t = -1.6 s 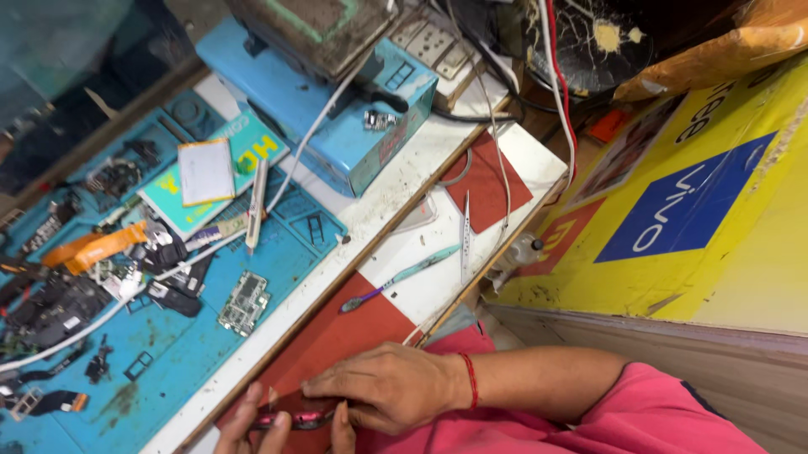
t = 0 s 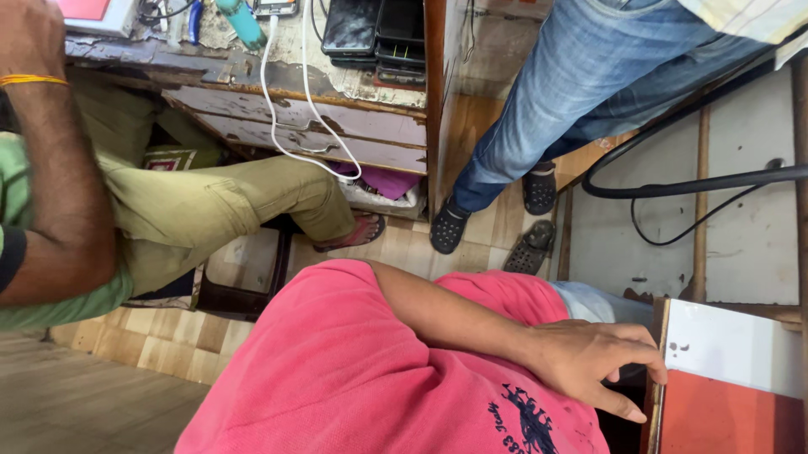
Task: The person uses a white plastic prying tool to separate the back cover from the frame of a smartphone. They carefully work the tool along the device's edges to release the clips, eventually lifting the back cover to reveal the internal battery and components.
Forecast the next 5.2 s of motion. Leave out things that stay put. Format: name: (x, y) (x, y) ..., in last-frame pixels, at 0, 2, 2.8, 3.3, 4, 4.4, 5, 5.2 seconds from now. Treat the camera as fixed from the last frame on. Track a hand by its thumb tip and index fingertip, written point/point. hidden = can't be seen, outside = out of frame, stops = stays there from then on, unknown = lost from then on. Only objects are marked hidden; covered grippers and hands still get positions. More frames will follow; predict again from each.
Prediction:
red and black smartphone: hidden (691, 347) (571, 309) (702, 401) (770, 415) (793, 446) outside (796, 427)
left hand: (636, 422)/(657, 384) (659, 370)/(688, 320) (560, 247)/(585, 262) (722, 382)/(762, 330) outside outside outside outside

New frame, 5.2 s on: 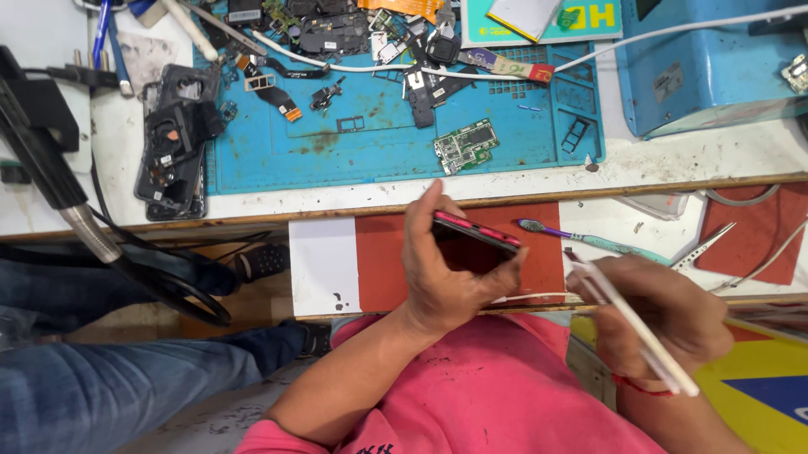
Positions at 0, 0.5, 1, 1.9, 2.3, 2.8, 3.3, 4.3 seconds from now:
red and black smartphone: (475, 243) (469, 244) (473, 244) (443, 232) (433, 228) stops
white plastic prying tool: (634, 328) (565, 325) (556, 316) (557, 287) (533, 298) (522, 298) (527, 294) (521, 303)
left hand: (527, 255)/(436, 186) (523, 260)/(426, 187) (526, 262)/(436, 195) (446, 227)/(395, 183) (436, 222)/(385, 185) (447, 228)/(395, 194) (454, 230)/(406, 187) (432, 221)/(394, 187)
right hand: (606, 299)/(616, 264) (531, 295)/(545, 272) (522, 291)/(536, 266) (512, 274)/(520, 252) (494, 276)/(512, 265) (482, 274)/(503, 267) (485, 265)/(501, 256) (488, 274)/(500, 272)

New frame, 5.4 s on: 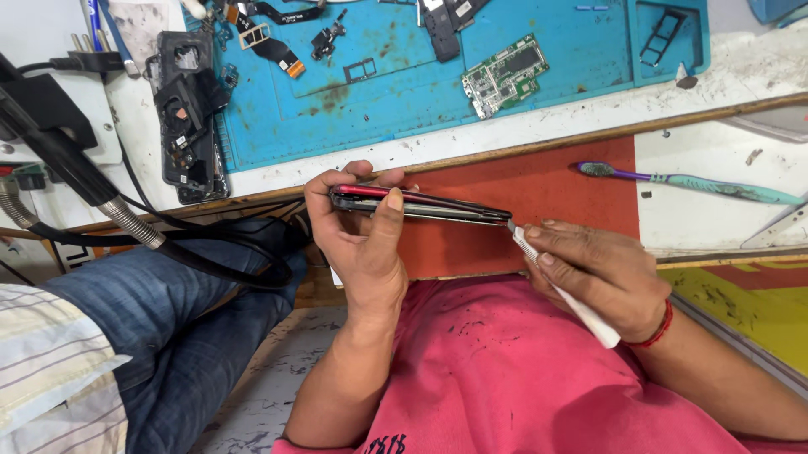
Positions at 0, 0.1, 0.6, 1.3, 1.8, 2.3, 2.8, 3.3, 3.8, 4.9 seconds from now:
white plastic prying tool: (563, 285) (559, 285) (559, 281) (564, 274) (565, 270) (560, 269) (545, 277) (530, 280) (527, 283) (595, 272)
left hand: (398, 194)/(350, 177) (398, 195)/(351, 179) (393, 196)/(347, 180) (393, 193)/(349, 179) (392, 192)/(349, 180) (393, 192)/(349, 179) (392, 193)/(348, 179) (388, 191)/(346, 180) (391, 195)/(346, 183) (378, 188)/(339, 183)
right hand: (535, 267)/(541, 255) (527, 262)/(536, 253) (520, 255)/(537, 250) (520, 252)/(541, 251) (518, 250)/(540, 249) (512, 248)/(536, 247) (511, 252)/(521, 249) (514, 246)/(519, 257) (503, 246)/(514, 255) (534, 240)/(538, 231)

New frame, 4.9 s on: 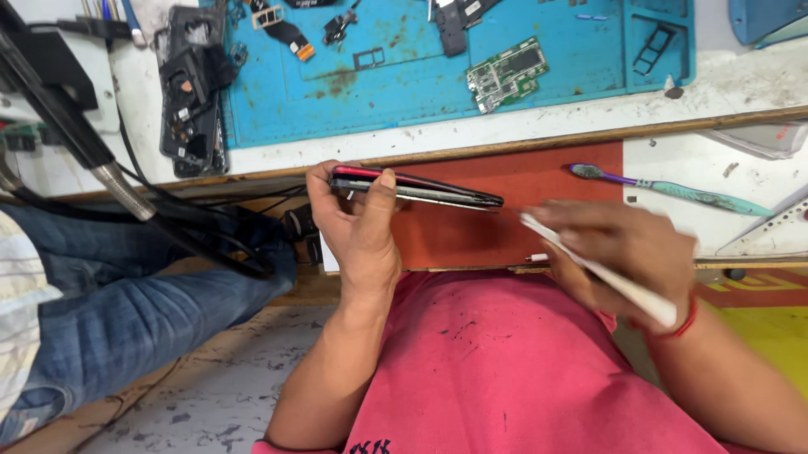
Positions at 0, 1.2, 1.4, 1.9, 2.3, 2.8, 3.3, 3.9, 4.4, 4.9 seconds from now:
red and black smartphone: (417, 188) (414, 188) (415, 190) (416, 184) (414, 193) (424, 203) (442, 207) (447, 202) (435, 199) (497, 221)
white plastic prying tool: (597, 269) (538, 255) (547, 253) (537, 250) (582, 211) (574, 252) (544, 265) (538, 266) (535, 258) (611, 270)
left hand: (388, 175)/(349, 167) (379, 179)/(347, 169) (383, 181)/(348, 171) (383, 175)/(349, 167) (392, 180)/(350, 172) (410, 191)/(360, 171) (458, 205)/(399, 176) (465, 203)/(407, 175) (419, 187)/(375, 165) (487, 249)/(424, 192)
right hand: (538, 236)/(543, 226) (510, 227)/(521, 226) (510, 224)/(528, 225) (514, 219)/(516, 215) (537, 213)/(556, 210) (544, 214)/(528, 189) (524, 243)/(498, 206) (520, 254)/(499, 213) (496, 232)/(498, 206) (538, 234)/(551, 217)

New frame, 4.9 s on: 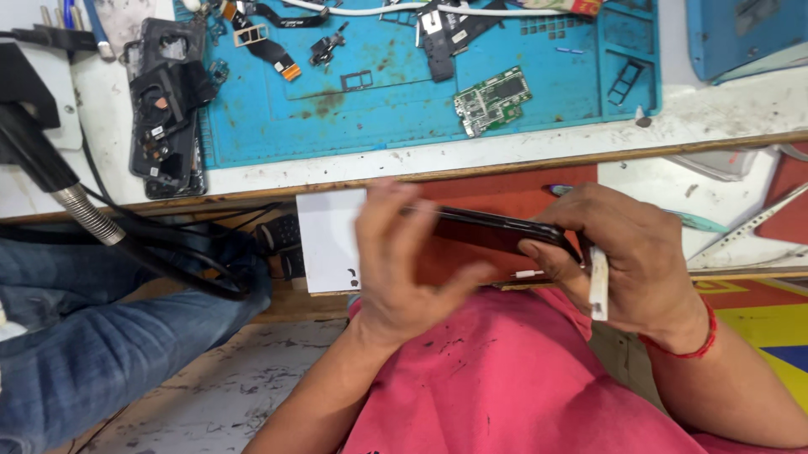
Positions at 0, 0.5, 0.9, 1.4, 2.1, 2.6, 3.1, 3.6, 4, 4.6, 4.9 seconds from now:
red and black smartphone: (492, 233) (505, 249) (469, 238) (463, 219) (441, 214) (470, 245) (453, 217) (539, 268) (503, 267) (499, 292) (513, 280)
white plastic prying tool: (598, 280) (695, 239) (647, 244) (585, 258) (570, 300) (647, 263) (568, 300) (640, 229) (625, 291) (584, 292) (644, 269)
left hand: (481, 261)/(424, 205) (526, 275)/(493, 191) (471, 221)/(407, 143) (464, 220)/(385, 147) (456, 214)/(360, 157) (501, 270)/(410, 188) (448, 216)/(407, 166) (526, 304)/(521, 190) (526, 312)/(509, 205) (514, 307)/(525, 256) (519, 338)/(515, 218)
right hand: (530, 247)/(542, 230) (710, 230)/(605, 223) (617, 245)/(609, 222) (559, 244)/(544, 228) (539, 267)/(519, 235) (614, 255)/(604, 224) (506, 300)/(522, 242) (566, 235)/(566, 230) (535, 271)/(561, 231) (540, 290)/(568, 264) (552, 271)/(580, 234)

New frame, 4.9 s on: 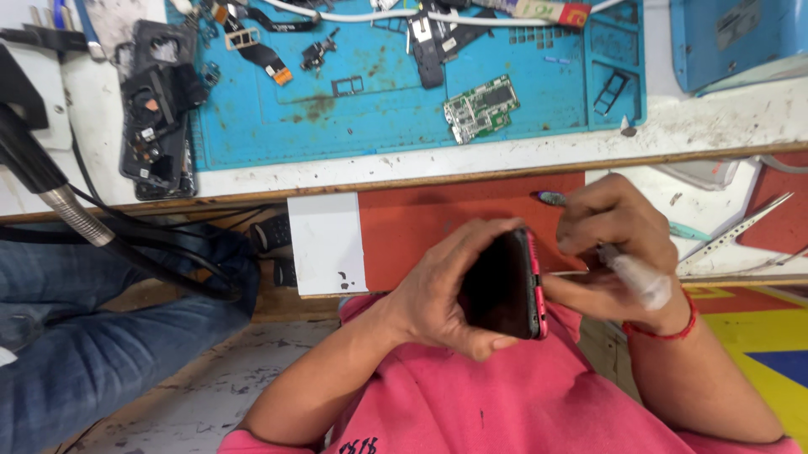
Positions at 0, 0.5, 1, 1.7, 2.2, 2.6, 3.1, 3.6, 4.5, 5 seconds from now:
red and black smartphone: (505, 284) (506, 257) (508, 250) (509, 244) (503, 243) (501, 235) (494, 237) (500, 232) (509, 271) (490, 263)
white plastic prying tool: (631, 272) (685, 281) (623, 292) (645, 317) (592, 337) (571, 323) (554, 311) (554, 306) (628, 213) (603, 242)
left hand: (511, 340)/(507, 222) (528, 275)/(482, 204) (523, 267)/(486, 205) (523, 263)/(487, 200) (527, 266)/(489, 201) (528, 244)/(487, 196) (529, 243)/(484, 196) (526, 243)/(488, 194) (516, 295)/(492, 226) (495, 289)/(458, 219)
right hand: (543, 275)/(570, 238) (645, 274)/(651, 256) (593, 274)/(607, 239) (594, 276)/(616, 261) (555, 280)/(563, 279) (538, 269)/(543, 261) (529, 259)/(533, 249) (539, 250)/(538, 243) (575, 241)/(570, 228) (583, 259)/(617, 274)

